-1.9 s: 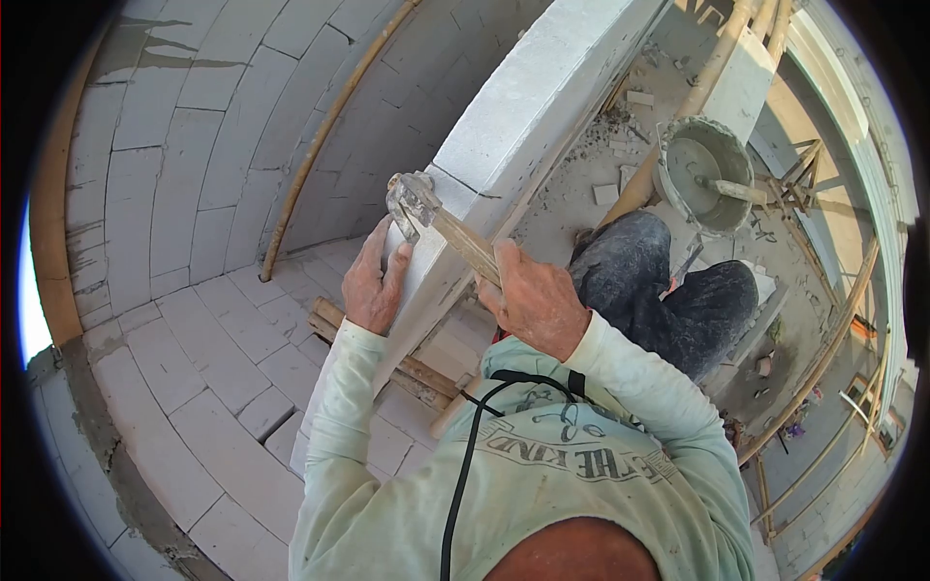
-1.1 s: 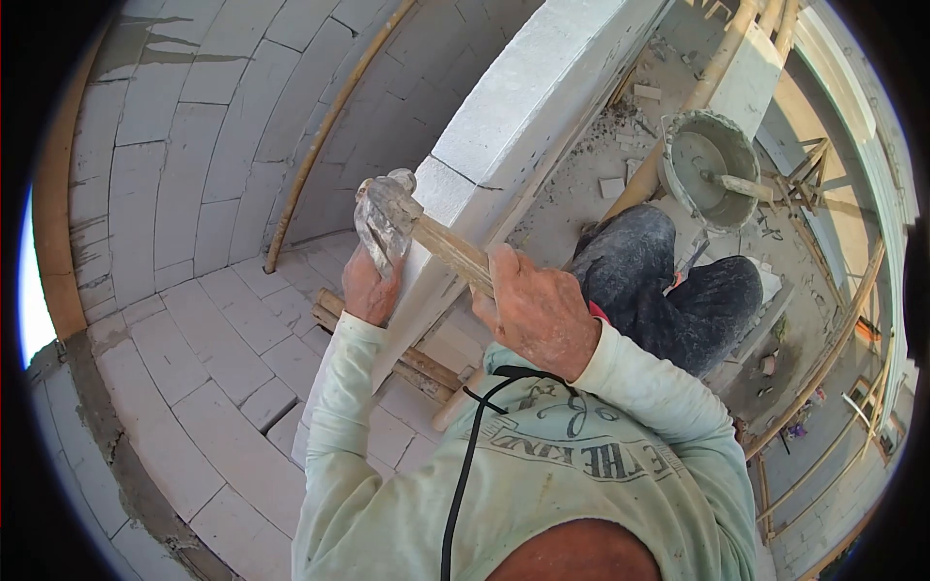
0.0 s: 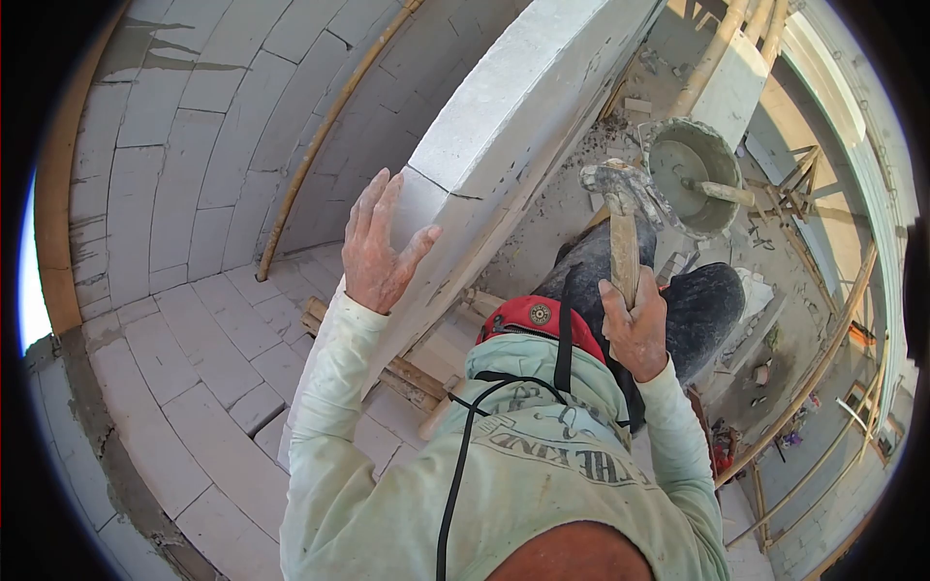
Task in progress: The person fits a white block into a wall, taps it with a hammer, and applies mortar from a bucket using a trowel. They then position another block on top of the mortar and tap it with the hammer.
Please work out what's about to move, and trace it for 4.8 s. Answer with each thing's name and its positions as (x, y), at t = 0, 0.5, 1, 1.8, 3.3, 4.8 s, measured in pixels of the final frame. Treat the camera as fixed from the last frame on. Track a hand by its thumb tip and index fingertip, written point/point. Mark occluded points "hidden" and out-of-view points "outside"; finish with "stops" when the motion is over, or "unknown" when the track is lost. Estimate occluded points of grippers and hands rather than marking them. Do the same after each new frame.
claw hammer with wooden handle: (622, 232) (673, 256) (799, 344) hidden (722, 140) hidden
large white concrete block: (509, 99) (509, 99) (509, 99) (509, 99) (521, 57) (542, 51)
left hand: (436, 226)/(391, 171) (473, 193)/(427, 125) (474, 190)/(422, 128) (469, 190)/(423, 128) (479, 188)/(395, 141) (462, 193)/(390, 149)
right hand: (605, 284)/(616, 276) (661, 287)/(668, 288) (783, 355)/(777, 361) (688, 352)/(694, 354) (723, 156)/(732, 148) outside

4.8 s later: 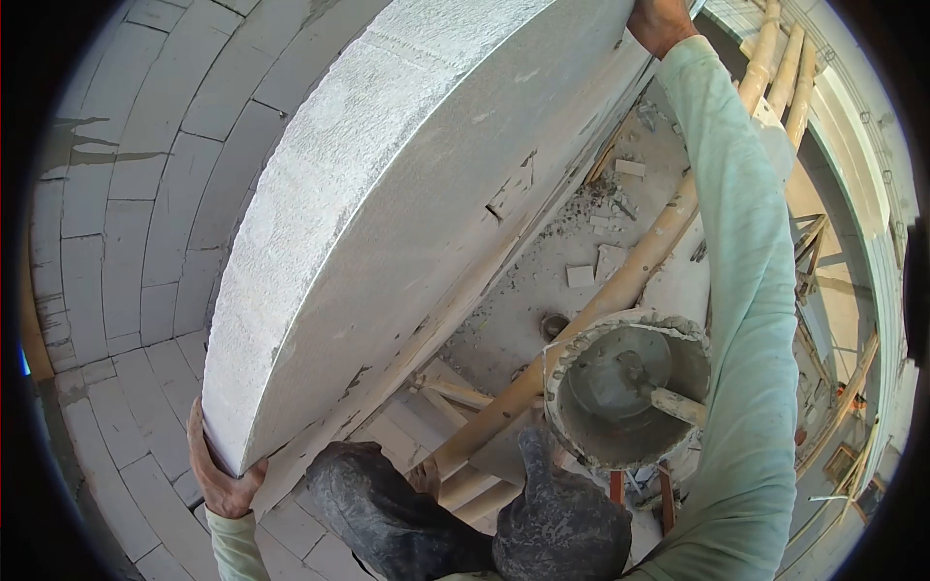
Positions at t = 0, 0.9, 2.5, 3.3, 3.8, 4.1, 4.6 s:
large white concrete block: (400, 196) (396, 178) (419, 220) (386, 193) (358, 200) (362, 212) (384, 209)
left hand: (263, 456)/(194, 398) (268, 459)/(184, 391) (266, 462)/(198, 374) (273, 457)/(189, 391) (240, 444)/(167, 379) (254, 440)/(185, 372) (241, 432)/(167, 334)
right hand: outside outside (680, 4)/outside outside outside outside outside

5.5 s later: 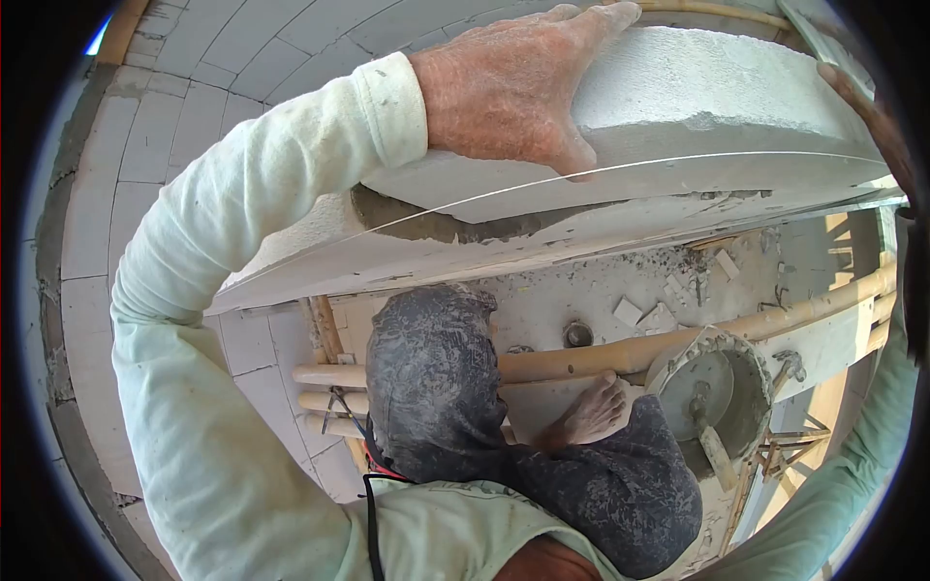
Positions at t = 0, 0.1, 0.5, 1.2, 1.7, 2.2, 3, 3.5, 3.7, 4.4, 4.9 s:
large white concrete block: (661, 123) (658, 120) (686, 91) (712, 99) outside hidden outside (330, 504) (344, 467) (391, 460) (402, 461)
left hand: (597, 147)/(617, 2) (576, 154)/(590, 19) (517, 159)/(564, 22) (521, 164)/(562, 31) (350, 61)/outside unknown
right hand: (825, 73)/(806, 18) (801, 103)/(772, 30) (807, 144)/(777, 32) (836, 162)/(783, 48) unknown

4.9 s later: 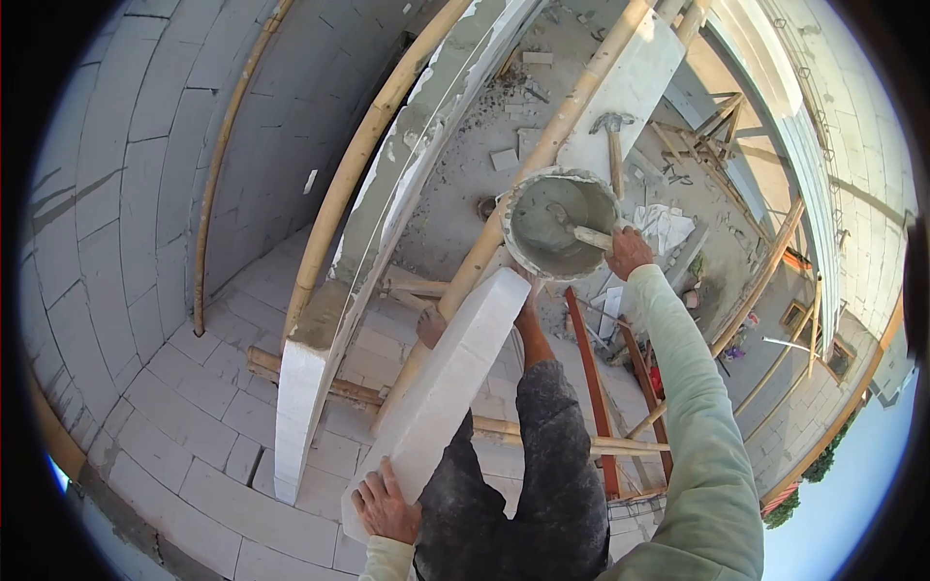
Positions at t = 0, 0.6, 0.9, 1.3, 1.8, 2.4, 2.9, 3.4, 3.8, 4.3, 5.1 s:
trowel with wooden handle: (580, 232) (568, 239) (575, 243) (583, 257) (582, 258) (465, 115) (445, 139) (424, 179) (438, 186) (451, 109) (465, 118)
right hand: (608, 254)/(618, 234) (585, 258)/(591, 239) (590, 271)/(595, 255) (600, 287)/(603, 275) (608, 296)/(612, 279) (494, 167)/(504, 139) (480, 185)/(481, 151) (464, 218)/(457, 185) (472, 222)/(474, 188) (458, 133)/(447, 135) (468, 169)/(478, 166)

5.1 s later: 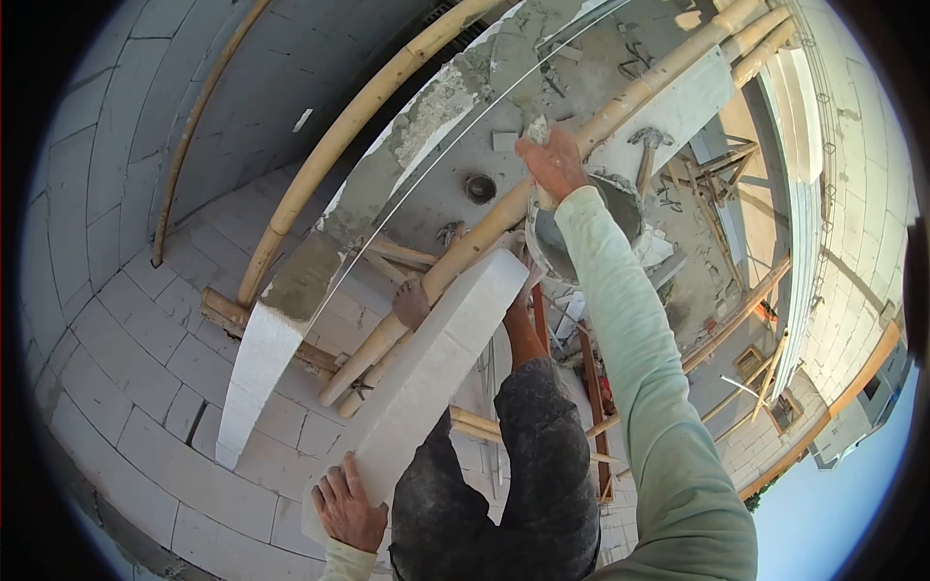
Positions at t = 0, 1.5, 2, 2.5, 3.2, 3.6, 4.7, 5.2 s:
large white concrete block: (427, 381) (391, 401) (422, 381) (428, 377) (428, 379) (428, 377) (395, 405) (395, 407)
trowel with wooden handle: (523, 87) (389, 200) (498, 90) (557, 32) (569, 45) (573, 49) (390, 217) (370, 247)
right hand: (518, 143)/(525, 143) (434, 252)/(437, 228) (515, 167)/(533, 136) (568, 42)/(547, 44) (572, 90)/(592, 91) (576, 95)/(598, 91) (437, 268)/(436, 254) (414, 286)/(413, 275)

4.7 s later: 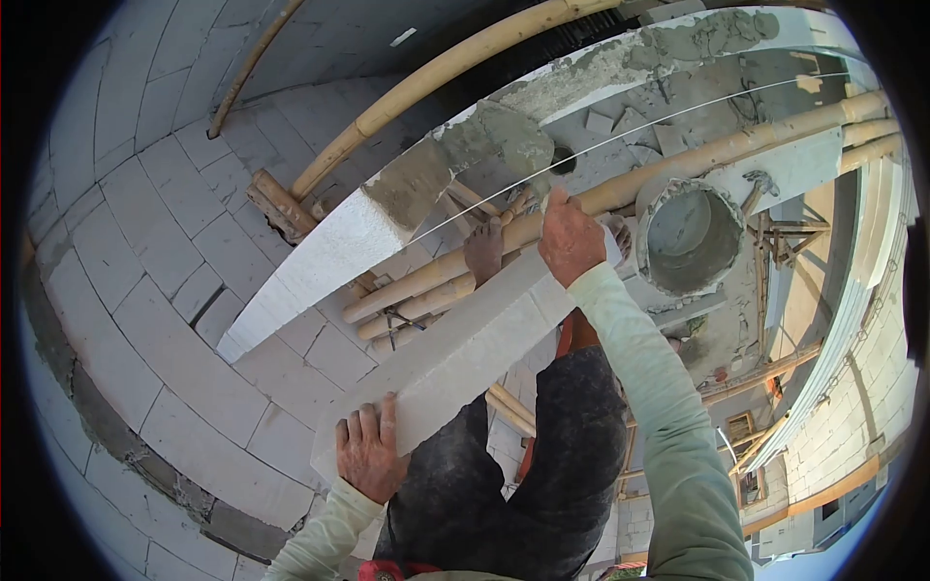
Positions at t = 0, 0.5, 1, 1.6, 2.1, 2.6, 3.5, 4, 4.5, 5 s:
large white concrete block: (462, 353) (459, 354) (483, 338) (492, 335) (499, 333) (500, 333) (504, 331) stops
trowel with wooden handle: (523, 153) (488, 176) (497, 173) (726, 67) (726, 78) (696, 102) (697, 90) (703, 95) (721, 105) (720, 257)
right hand: (553, 224)/(561, 209) (521, 233)/(527, 221) (545, 224)/(553, 196) (753, 137)/(762, 116) (744, 155)/(756, 135) (708, 168)/(726, 159) (703, 151)/(715, 142) (715, 147)/(715, 158) (723, 140)/(726, 147) (719, 306)/(734, 289)

